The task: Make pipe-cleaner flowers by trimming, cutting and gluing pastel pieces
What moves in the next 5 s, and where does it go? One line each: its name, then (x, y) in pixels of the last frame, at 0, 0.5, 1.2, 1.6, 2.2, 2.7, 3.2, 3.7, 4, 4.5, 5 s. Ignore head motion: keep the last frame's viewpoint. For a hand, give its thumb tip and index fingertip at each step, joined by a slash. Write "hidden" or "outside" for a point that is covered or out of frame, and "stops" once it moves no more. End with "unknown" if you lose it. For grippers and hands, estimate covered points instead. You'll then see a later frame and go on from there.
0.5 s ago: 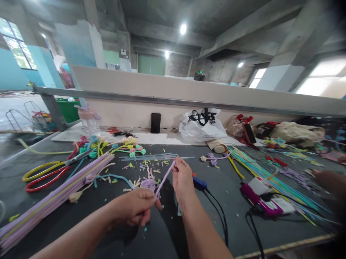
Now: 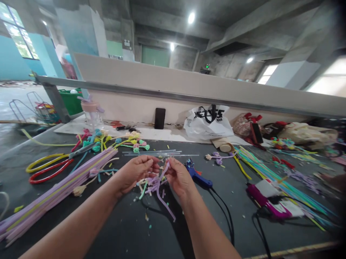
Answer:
long lilac pipe-cleaner stem: (159, 196) (148, 198) (145, 198) (144, 199) (143, 192) (136, 193) (136, 193) (135, 190) (135, 191) (134, 190) (132, 193)
left hand: (159, 162)/(160, 164) (156, 171)/(157, 177) (156, 174)/(157, 179) (157, 177)/(155, 182) (148, 167)/(149, 173) (135, 160)/(137, 161) (138, 162)/(140, 164) (139, 161)/(142, 163) (139, 162)/(141, 164) (136, 163)/(137, 164) (137, 165)/(137, 168)
right hand: (168, 160)/(168, 164) (159, 164)/(160, 170) (156, 166)/(156, 170) (156, 166)/(157, 175) (169, 158)/(167, 164) (164, 170)/(161, 171) (160, 171)/(158, 171) (163, 166)/(160, 163) (162, 172)/(158, 170) (161, 171)/(158, 169) (155, 174)/(152, 174)

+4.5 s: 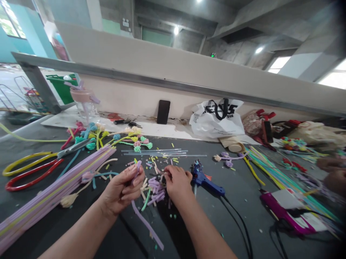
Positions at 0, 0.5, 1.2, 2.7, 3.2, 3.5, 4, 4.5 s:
long lilac pipe-cleaner stem: (136, 211) (134, 217) (138, 222) (140, 227) (138, 228) (141, 211) (141, 198) (142, 195)
blue hot glue gun: (203, 181) (203, 181) (203, 181) (195, 174) (200, 170) (194, 167) (188, 177) (178, 182)
left hand: (138, 171)/(140, 174) (139, 176)/(140, 180) (156, 180)/(158, 189) (161, 190)/(155, 196) (157, 187)/(153, 192) (149, 176)/(149, 177) (145, 165)/(144, 172) (145, 164)/(144, 171)
right hand: (167, 176)/(163, 173) (160, 181)/(156, 180) (159, 180)/(157, 179) (196, 182)/(190, 163) (207, 182)/(204, 166) (189, 175)/(183, 169) (173, 180)/(171, 184) (163, 184)/(166, 187)

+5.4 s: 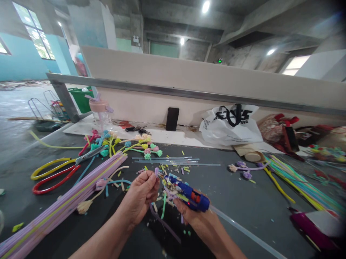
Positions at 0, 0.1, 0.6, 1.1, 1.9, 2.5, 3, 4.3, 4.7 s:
long lilac pipe-cleaner stem: (155, 207) (154, 207) (153, 213) (153, 219) (153, 222) (152, 236) (150, 246) (156, 233) (155, 234)
blue hot glue gun: (190, 195) (190, 195) (191, 196) (191, 197) (221, 184) (223, 198) (221, 204) (225, 202) (225, 202)
left hand: (157, 174)/(155, 182) (156, 175)/(155, 182) (157, 175)/(154, 183) (156, 175)/(155, 184) (161, 181)/(156, 188) (168, 194)/(163, 197) (166, 196)/(161, 202) (171, 194)/(167, 200) (173, 194)/(168, 201)
right hand: (175, 198)/(177, 203) (175, 198)/(178, 203) (175, 197)/(178, 202) (177, 198)/(177, 196) (203, 182)/(203, 192) (227, 208)/(225, 198) (216, 203)/(211, 195) (181, 189)/(183, 190) (178, 190)/(182, 193)

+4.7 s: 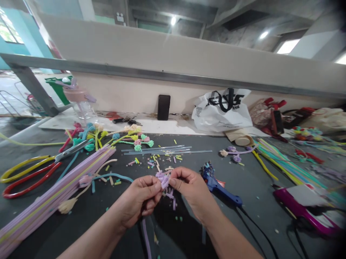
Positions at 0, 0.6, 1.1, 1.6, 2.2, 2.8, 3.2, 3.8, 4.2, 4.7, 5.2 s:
long lilac pipe-cleaner stem: (144, 225) (143, 226) (142, 227) (141, 226) (140, 227) (140, 228) (142, 225) (148, 226) (154, 232) (168, 239) (157, 232)
blue hot glue gun: (216, 186) (216, 186) (216, 186) (216, 186) (216, 186) (216, 186) (216, 186) (216, 186) (216, 186) (213, 188) (216, 227)
left hand: (163, 183)/(158, 191) (162, 187)/(158, 192) (161, 187)/(159, 193) (160, 188)/(156, 192) (160, 189)/(155, 194) (160, 189)/(157, 194) (160, 183)/(159, 191) (162, 187)/(159, 192) (161, 185)/(159, 197) (162, 193)/(164, 198) (161, 191)/(162, 197)
right hand: (169, 179)/(172, 181) (169, 180)/(171, 182) (168, 180)/(171, 184) (169, 176)/(167, 177) (168, 180)/(164, 178) (167, 181)/(166, 183) (169, 179)/(168, 180) (189, 165)/(186, 157) (216, 167)/(212, 160) (223, 199)/(217, 181) (200, 218)/(202, 218)

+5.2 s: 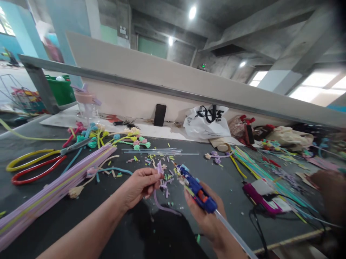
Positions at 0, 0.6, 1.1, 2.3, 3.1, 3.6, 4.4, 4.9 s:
long lilac pipe-cleaner stem: (157, 204) (157, 205) (157, 206) (156, 207) (153, 208) stops
blue hot glue gun: (197, 190) (184, 197) (182, 197) (193, 171) (191, 175) (204, 177) stops
left hand: (161, 175)/(161, 181) (163, 176)/(157, 185) (162, 176)/(158, 186) (162, 178)/(161, 183) (158, 178)/(159, 183) (162, 180)/(161, 187) (163, 179)/(164, 185) (165, 180)/(165, 187)
right hand: (187, 192)/(189, 193) (178, 200)/(178, 206) (176, 199)/(178, 206) (189, 178)/(194, 176) (189, 178)/(184, 174) (170, 181)/(167, 182) (172, 173)/(171, 175) (174, 171)/(175, 173)

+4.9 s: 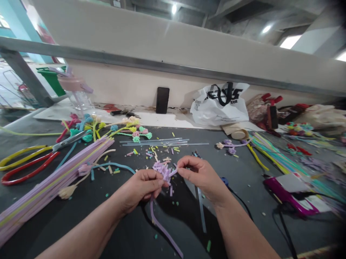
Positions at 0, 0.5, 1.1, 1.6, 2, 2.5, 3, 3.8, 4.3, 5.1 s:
long lilac pipe-cleaner stem: (153, 218) (153, 222) (164, 213) (162, 221) (152, 227) (150, 229) (149, 231) stops
short lilac pipe-cleaner piece: (174, 173) (171, 180) (170, 183) (180, 169) (173, 178) (170, 183) (171, 186) (171, 189) (172, 187) (169, 189)
left hand: (167, 180)/(167, 188) (169, 187)/(168, 195) (165, 177)/(163, 186) (169, 189)/(169, 188) (170, 188)/(170, 201) (170, 191)/(169, 204) (170, 194)/(168, 207) (168, 198)/(167, 210) (167, 197)/(166, 209) (169, 194)/(166, 207)
right hand: (179, 169)/(180, 171) (176, 177)/(179, 180) (173, 178)/(175, 180) (184, 165)/(187, 168) (177, 172)/(179, 176) (173, 176)/(176, 182) (173, 180)/(176, 185) (173, 182)/(175, 187) (175, 178)/(174, 181) (168, 185)/(169, 185)

